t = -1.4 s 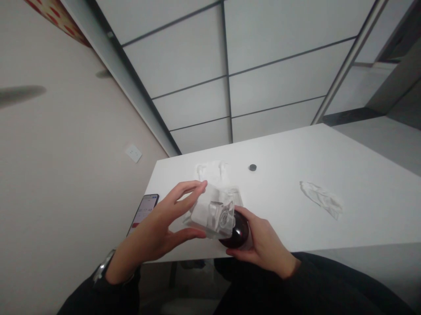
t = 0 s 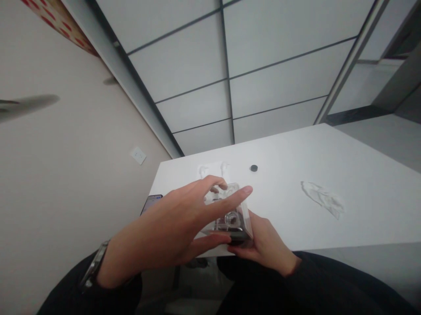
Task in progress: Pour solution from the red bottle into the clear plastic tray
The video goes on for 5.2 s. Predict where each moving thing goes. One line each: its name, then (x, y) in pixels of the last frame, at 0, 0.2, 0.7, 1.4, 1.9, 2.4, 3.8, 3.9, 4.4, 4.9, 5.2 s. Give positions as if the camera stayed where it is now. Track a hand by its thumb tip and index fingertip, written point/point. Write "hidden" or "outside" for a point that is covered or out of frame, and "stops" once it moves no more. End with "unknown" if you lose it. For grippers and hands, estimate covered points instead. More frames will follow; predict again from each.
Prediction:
clear square bottle: (228, 214) (235, 215) (242, 216) (251, 217) (255, 217) (253, 216) (192, 201) (194, 200) stops
dark red round bottle: (237, 234) (238, 233) (238, 232) (238, 232) (239, 232) (239, 232) (236, 227) (236, 227) (239, 230) (248, 222) (255, 225)
left hand: (224, 234)/(249, 193) (226, 235)/(252, 193) (227, 232)/(257, 193) (233, 234)/(264, 195) (232, 233)/(267, 196) (232, 233)/(265, 194) (201, 215)/(191, 193) (201, 212)/(192, 192) (208, 209)/(193, 180) (235, 211)/(235, 186) (236, 205)/(229, 179)
right hand: (229, 244)/(228, 215) (229, 243)/(228, 214) (229, 244)/(228, 216) (228, 244)/(227, 219) (227, 246)/(224, 222) (229, 245)/(227, 219) (230, 246)/(230, 208) (231, 245)/(231, 208) (236, 250)/(233, 211) (244, 240)/(246, 204) (247, 239)/(251, 205)

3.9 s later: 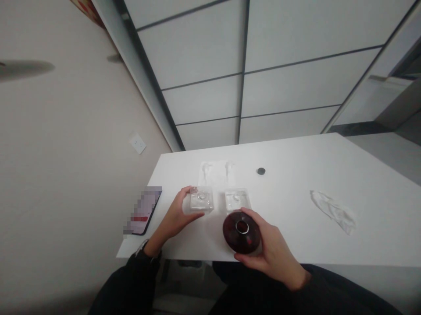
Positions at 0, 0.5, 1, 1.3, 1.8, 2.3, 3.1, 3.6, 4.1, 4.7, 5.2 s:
clear square bottle: (236, 201) (236, 201) (236, 201) (236, 192) (209, 214) (213, 223) (214, 221) (213, 220) (215, 219) stops
dark red round bottle: (241, 233) (245, 236) (256, 228) (262, 232) (253, 225) (247, 229) stops
left hand: (202, 212)/(194, 189) (212, 210)/(199, 176) (239, 214)/(242, 188) (242, 208)/(237, 179) (214, 236)/(206, 195) (216, 250)/(208, 208) (223, 249)/(220, 212) (225, 250)/(222, 208) (226, 245)/(233, 206) (228, 244)/(240, 206) (229, 245)/(238, 206)
right hand: (235, 251)/(238, 211) (239, 257)/(239, 214) (249, 247)/(255, 208) (252, 246)/(260, 210) (246, 243)/(250, 206) (242, 248)/(250, 208) (241, 249)/(248, 209) (241, 249)/(248, 209) (241, 249)/(247, 209) stops

